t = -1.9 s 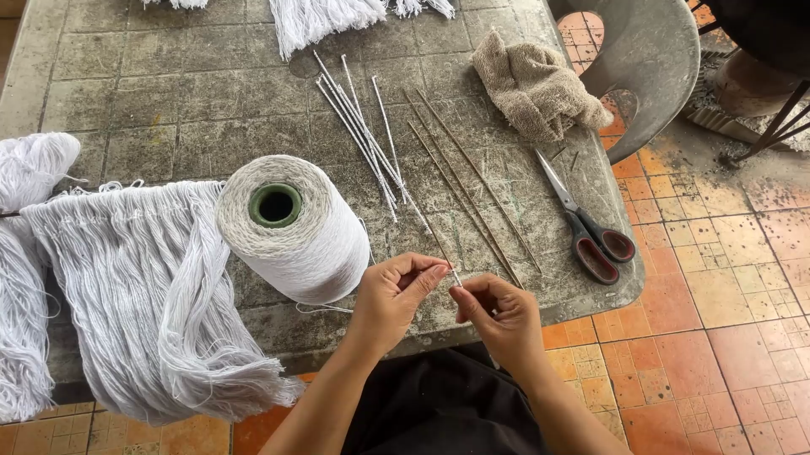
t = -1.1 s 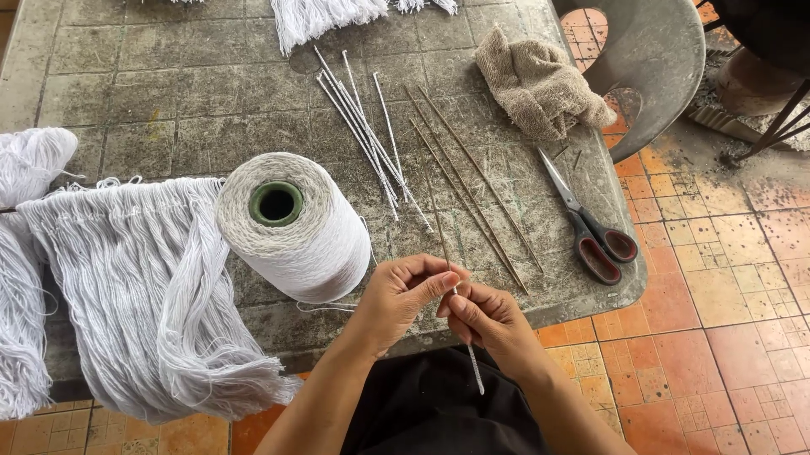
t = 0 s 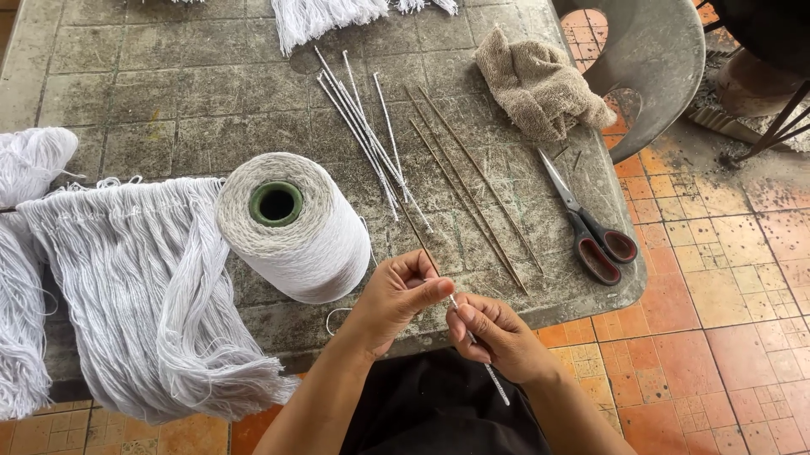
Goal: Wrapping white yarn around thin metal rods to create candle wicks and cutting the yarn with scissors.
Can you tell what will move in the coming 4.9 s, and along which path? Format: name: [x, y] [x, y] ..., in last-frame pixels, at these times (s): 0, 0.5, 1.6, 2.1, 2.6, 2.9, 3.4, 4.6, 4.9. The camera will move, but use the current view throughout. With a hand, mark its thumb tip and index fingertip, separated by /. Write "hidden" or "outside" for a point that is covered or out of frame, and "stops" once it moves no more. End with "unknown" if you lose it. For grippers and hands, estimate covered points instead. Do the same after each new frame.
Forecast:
thin metal rod partly wrapped in white yarn: [452, 301] [453, 300] [447, 283] [446, 287] [442, 274] [441, 274] [439, 264] [466, 287] [461, 284]
left hand: [451, 286]/[429, 290] [448, 288]/[436, 283] [453, 269]/[448, 267] [452, 262]/[449, 259] [446, 248]/[446, 244] [446, 243]/[445, 239] [445, 239]/[437, 237] [466, 272]/[468, 272] [483, 282]/[476, 282]
right hand: [462, 310]/[461, 339] [466, 311]/[465, 343] [441, 287]/[446, 295] [457, 275]/[441, 287] [444, 318]/[436, 311] [445, 318]/[441, 314] [447, 336]/[438, 325] [476, 281]/[465, 307] [473, 286]/[465, 313]

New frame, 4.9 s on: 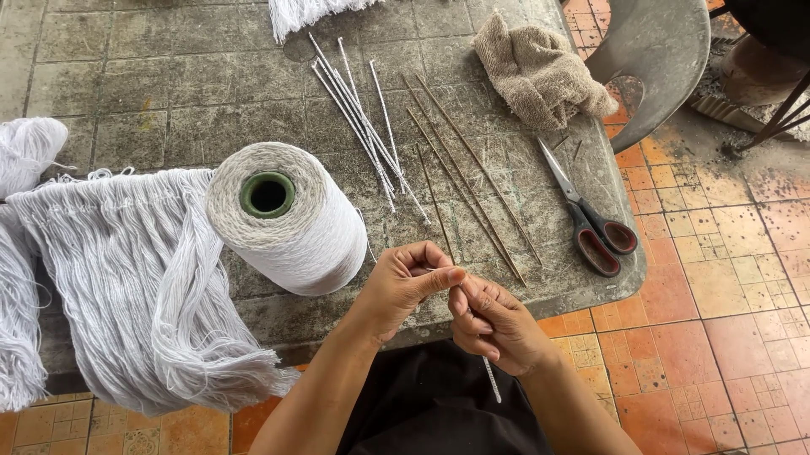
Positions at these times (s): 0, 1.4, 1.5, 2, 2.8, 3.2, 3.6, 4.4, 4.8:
left hand: [479, 276]/[472, 276] [449, 265]/[435, 265] [446, 270]/[454, 247] [443, 264]/[464, 251] [459, 260]/[466, 253] [458, 260]/[465, 255] [453, 258]/[461, 253] [453, 262]/[454, 259] [458, 256]/[455, 250]
right hand: [470, 280]/[461, 307] [461, 289]/[463, 319] [465, 291]/[466, 320] [473, 289]/[477, 316] [463, 278]/[459, 282] [462, 269]/[455, 285] [467, 275]/[456, 289] [470, 276]/[467, 288] [460, 278]/[461, 277]

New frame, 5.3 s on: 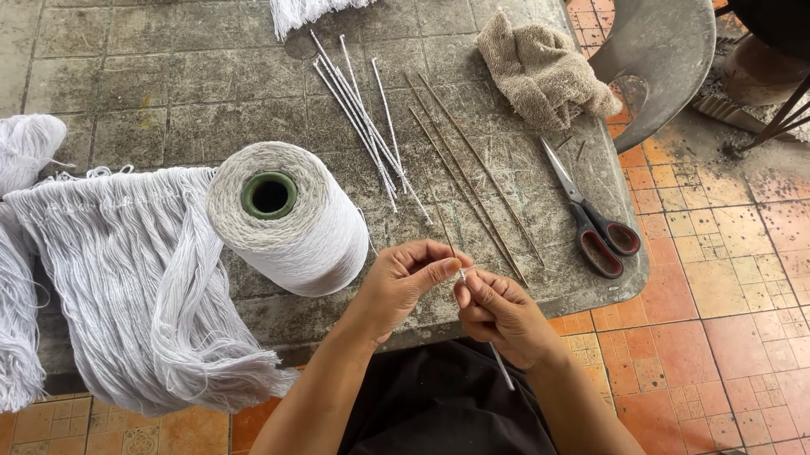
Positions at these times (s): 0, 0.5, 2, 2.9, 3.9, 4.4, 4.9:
left hand: [468, 259]/[471, 262] [459, 257]/[463, 260] [448, 254]/[453, 251] [442, 259]/[446, 253] [460, 268]/[468, 265] [448, 255]/[455, 247] [439, 263]/[446, 257]
right hand: [473, 274]/[462, 301] [470, 282]/[460, 310] [470, 274]/[470, 279] [457, 265]/[453, 282] [462, 271]/[459, 284] [461, 273]/[460, 283] [460, 277]/[453, 295]

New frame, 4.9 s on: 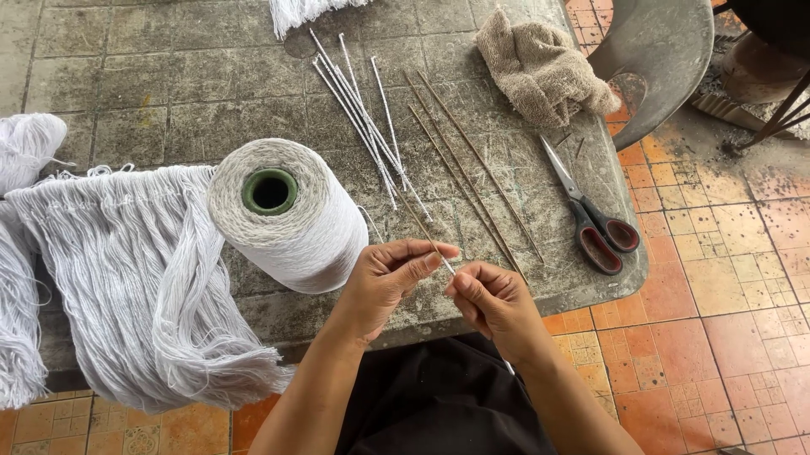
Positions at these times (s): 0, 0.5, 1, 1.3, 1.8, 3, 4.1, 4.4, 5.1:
thin metal rod partly wrapped in white yarn: [456, 278] [451, 283] [450, 292] [463, 267] [477, 258] [452, 278] [462, 294] [459, 297] [473, 277]
left hand: [440, 259]/[447, 254] [447, 261]/[444, 266] [445, 262]/[425, 262] [434, 247]/[435, 243] [440, 258]/[442, 253] [451, 253]/[443, 249] [444, 257]/[452, 248] [445, 260]/[433, 263] [441, 255]/[446, 252]
right hand: [461, 273]/[454, 291] [459, 278]/[449, 308] [454, 283]/[449, 317] [458, 267]/[451, 271] [470, 256]/[473, 256] [443, 283]/[450, 271] [462, 275]/[455, 304] [455, 282]/[451, 313] [470, 269]/[458, 283]

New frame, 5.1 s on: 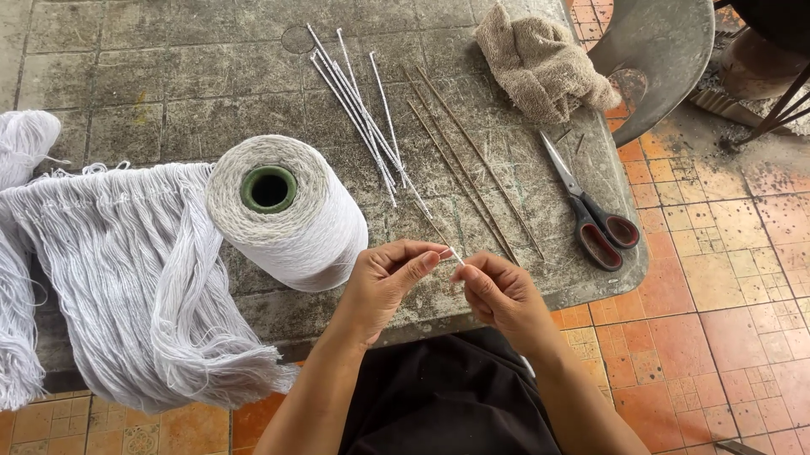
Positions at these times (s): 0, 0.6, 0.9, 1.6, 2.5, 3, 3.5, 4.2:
thin metal rod partly wrapped in white yarn: [472, 277] [468, 298] [469, 293] [471, 311] [585, 319] [646, 321] [624, 317] [541, 321]
left hand: [441, 255]/[445, 252] [447, 258]/[444, 250] [450, 258]/[450, 251] [452, 261]/[458, 253] [214, 212]/[219, 210] [184, 1]/[254, 28] [722, 424]/[714, 356] [503, 295]/[502, 233]
right hand: [469, 268]/[457, 283] [445, 287]/[452, 279] [462, 266]/[451, 288] [459, 266]/[455, 279] [656, 226]/[640, 260] [766, 244]/[754, 263] [676, 235]/[670, 287] [519, 278]/[509, 291]

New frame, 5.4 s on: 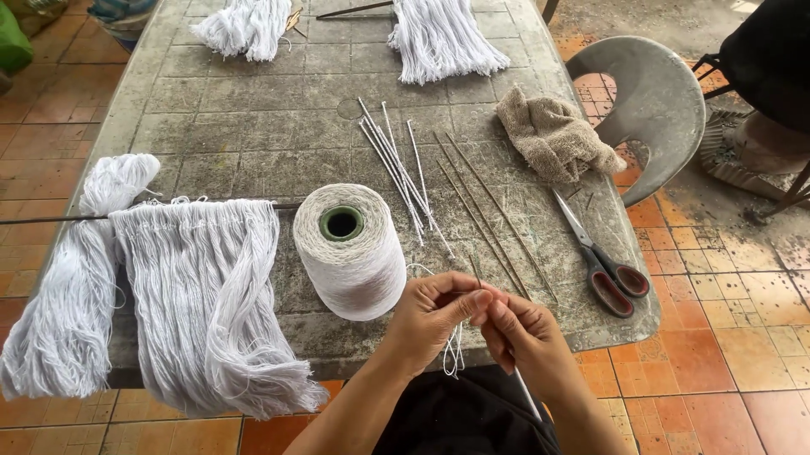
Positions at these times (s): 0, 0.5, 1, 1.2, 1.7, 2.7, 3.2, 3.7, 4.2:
thin metal rod partly wrapped in white yarn: [504, 339] [503, 341] [515, 344] [516, 345] [515, 349] [570, 329] [572, 338] [608, 320] [606, 311]
left hand: [487, 298]/[493, 297] [490, 304]/[469, 308] [487, 299]/[487, 294] [483, 293]/[491, 290] [475, 293]/[461, 297] [481, 299]/[477, 310] [482, 300]/[484, 315] [503, 333]/[504, 346] [494, 315]/[490, 323]
right hand: [491, 307]/[476, 327] [489, 313]/[479, 340] [494, 310]/[484, 337] [496, 312]/[486, 340] [490, 316]/[484, 347] [495, 298]/[500, 301] [513, 311]/[505, 312] [537, 327]/[520, 333] [524, 333]/[527, 336]

